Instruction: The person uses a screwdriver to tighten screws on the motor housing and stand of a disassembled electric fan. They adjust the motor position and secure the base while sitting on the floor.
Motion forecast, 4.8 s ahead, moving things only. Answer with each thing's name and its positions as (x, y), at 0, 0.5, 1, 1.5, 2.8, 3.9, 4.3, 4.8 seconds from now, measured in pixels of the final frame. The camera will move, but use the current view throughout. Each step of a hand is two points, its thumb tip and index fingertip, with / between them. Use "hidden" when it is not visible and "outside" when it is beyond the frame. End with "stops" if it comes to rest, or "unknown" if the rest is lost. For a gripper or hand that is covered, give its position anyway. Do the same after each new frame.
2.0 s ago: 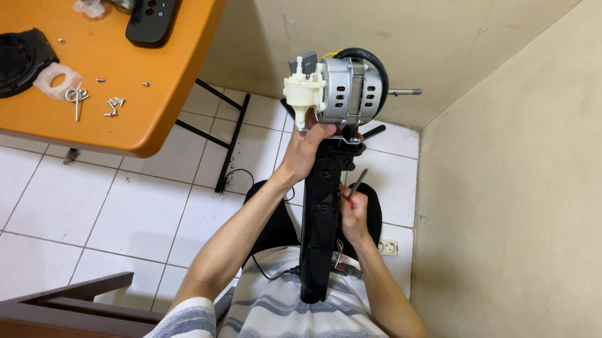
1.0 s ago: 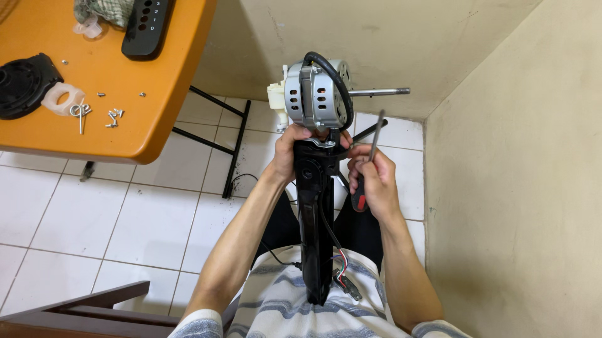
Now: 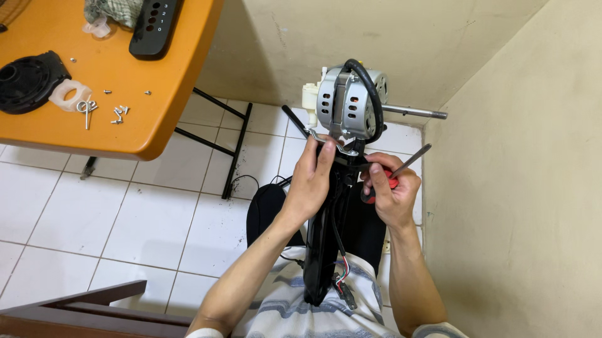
black pedestal fan stand with exposed motor: (333, 181) (333, 177) (334, 180) (330, 181) (345, 15) (366, 24) (368, 21) (370, 9)
red and black screwdriver: (391, 177) (382, 175) (396, 173) (388, 171) (392, 148) (409, 126) (435, 94) (424, 39)
long silver bolt: (362, 169) (360, 166) (358, 163) (357, 160) (376, 135) (387, 109) (404, 70) (390, 6)
left hand: (332, 148)/(337, 144) (353, 169)/(338, 151) (347, 172)/(347, 143) (339, 180)/(347, 152) outside (374, 16)/outside (365, 23)/outside (364, 9)/outside
right hand: (373, 164)/(367, 159) (359, 162)/(357, 153) (374, 160)/(374, 145) (364, 168)/(366, 163) (381, 135)/(377, 134) (394, 110)/(394, 107) (408, 80)/(413, 73) (387, 20)/(397, 10)

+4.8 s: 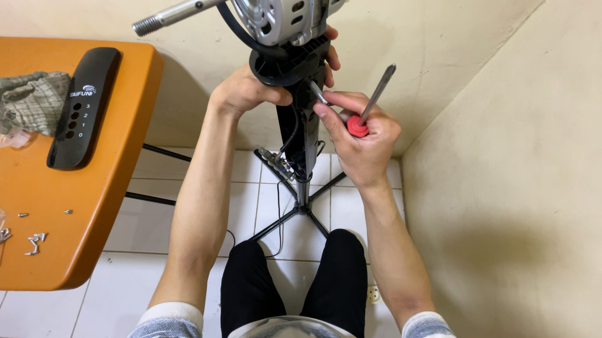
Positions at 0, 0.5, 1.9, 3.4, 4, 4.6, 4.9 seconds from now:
black pedestal fan stand with exposed motor: (295, 103) (299, 97) (303, 98) (312, 102) (325, 99) (321, 98) (320, 99)
red and black screwdriver: (360, 123) (365, 121) (363, 109) (360, 123) (365, 126) (354, 126) (356, 121)
long silver bolt: (319, 94) (326, 87) (326, 84) (330, 96) (338, 97) (327, 95) (330, 93)
left hand: (287, 107)/(326, 35) (283, 100)/(324, 44) (307, 98)/(318, 50) (296, 98)/(322, 54) (309, 100)/(329, 56) (298, 98)/(322, 55) (304, 97)/(324, 54)
right hand: (319, 108)/(328, 97) (327, 101)/(337, 91) (329, 95)/(334, 85) (333, 101)/(342, 101) (343, 104)/(353, 106) (329, 101)/(341, 99) (331, 96)/(341, 98)

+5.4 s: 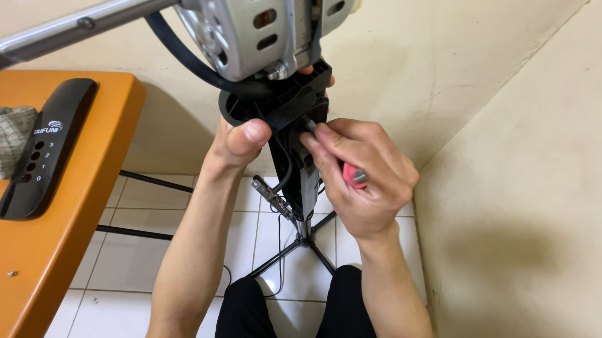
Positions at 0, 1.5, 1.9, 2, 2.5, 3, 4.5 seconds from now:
black pedestal fan stand with exposed motor: (290, 139) (291, 134) (316, 140) (316, 143) (312, 145) (319, 143) (340, 115)
red and black screwdriver: (356, 176) (358, 138) (377, 112) (385, 110) (379, 120) (401, 123) outside
left hand: (264, 129)/(304, 73) (327, 74)/(299, 41) (378, 85)/(298, 40) (354, 49)/(304, 29) outside/(307, 33) (276, 22)/(288, 20) outside
right hand: (308, 136)/(325, 132) (309, 125)/(327, 82) (336, 106)/(345, 111) (339, 113)/(336, 91) (335, 113)/(335, 80) (345, 121)/(358, 71) outside

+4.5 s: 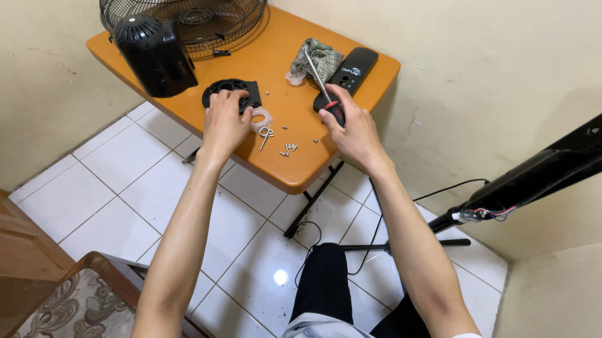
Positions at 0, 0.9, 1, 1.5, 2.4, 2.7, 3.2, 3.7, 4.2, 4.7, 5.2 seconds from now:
red and black screwdriver: (329, 101) (325, 110) (324, 111) (343, 105) (522, 132) (561, 154) outside outside outside outside outside
small metal nut: (271, 133) hidden hidden hidden (477, 126) (521, 148) (558, 128) (586, 113) (575, 116) (564, 117) (565, 123)
left hand: (250, 110)/(244, 95) (265, 124)/(259, 120) (269, 124)/(260, 118) (310, 106)/(304, 103) (477, 123)/(471, 117) (519, 148)/(514, 141) (580, 130)/(575, 114) (588, 113)/(587, 97) (578, 118)/(579, 109) (564, 120)/(566, 112) (563, 125)/(564, 120)
right hand: (324, 113)/(328, 87) (320, 121)/(324, 104) (320, 123)/(323, 106) (336, 115)/(344, 91) (479, 140)/(512, 113) (515, 160)/(551, 134) outside outside outside outside outside

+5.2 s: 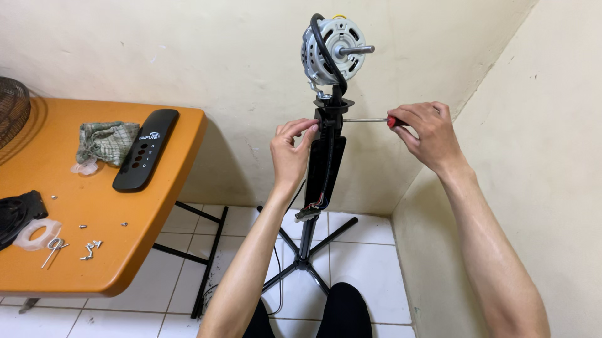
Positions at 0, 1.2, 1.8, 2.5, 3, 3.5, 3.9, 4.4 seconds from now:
black pedestal fan stand with exposed motor: (325, 155) (328, 159) (322, 158) (325, 156) (324, 155) (318, 157) (316, 159) (315, 164)
red and black screwdriver: (388, 120) (391, 150) (384, 148) (385, 156) (385, 153) (382, 145) (377, 154) (379, 161)
left hand: (315, 128)/(315, 122) (330, 140)/(320, 120) (331, 134)/(314, 119) (332, 134)/(325, 118) (334, 133)/(325, 117) (331, 131)/(320, 114) (331, 132)/(319, 113) (331, 141)/(319, 123)
right hand: (395, 129)/(392, 115) (396, 162)/(397, 145) (392, 160)/(389, 140) (392, 170)/(391, 150) (399, 166)/(402, 151) (391, 162)/(402, 144) (378, 178)/(393, 157) (391, 166)/(394, 165)

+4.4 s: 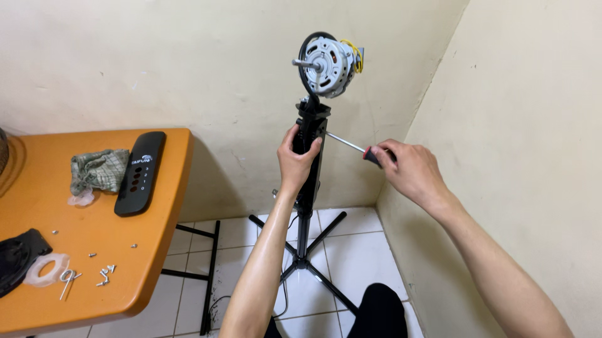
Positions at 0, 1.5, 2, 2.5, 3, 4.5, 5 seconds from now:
red and black screwdriver: (365, 152) (362, 153) (361, 152) (363, 154) (362, 153) (364, 147) (379, 160)
right hand: (376, 155)/(378, 153) (365, 164)/(369, 154) (383, 167)/(367, 147) (372, 169)/(375, 152) (366, 165)/(375, 153) (370, 161)/(375, 149) (376, 167)/(372, 162)

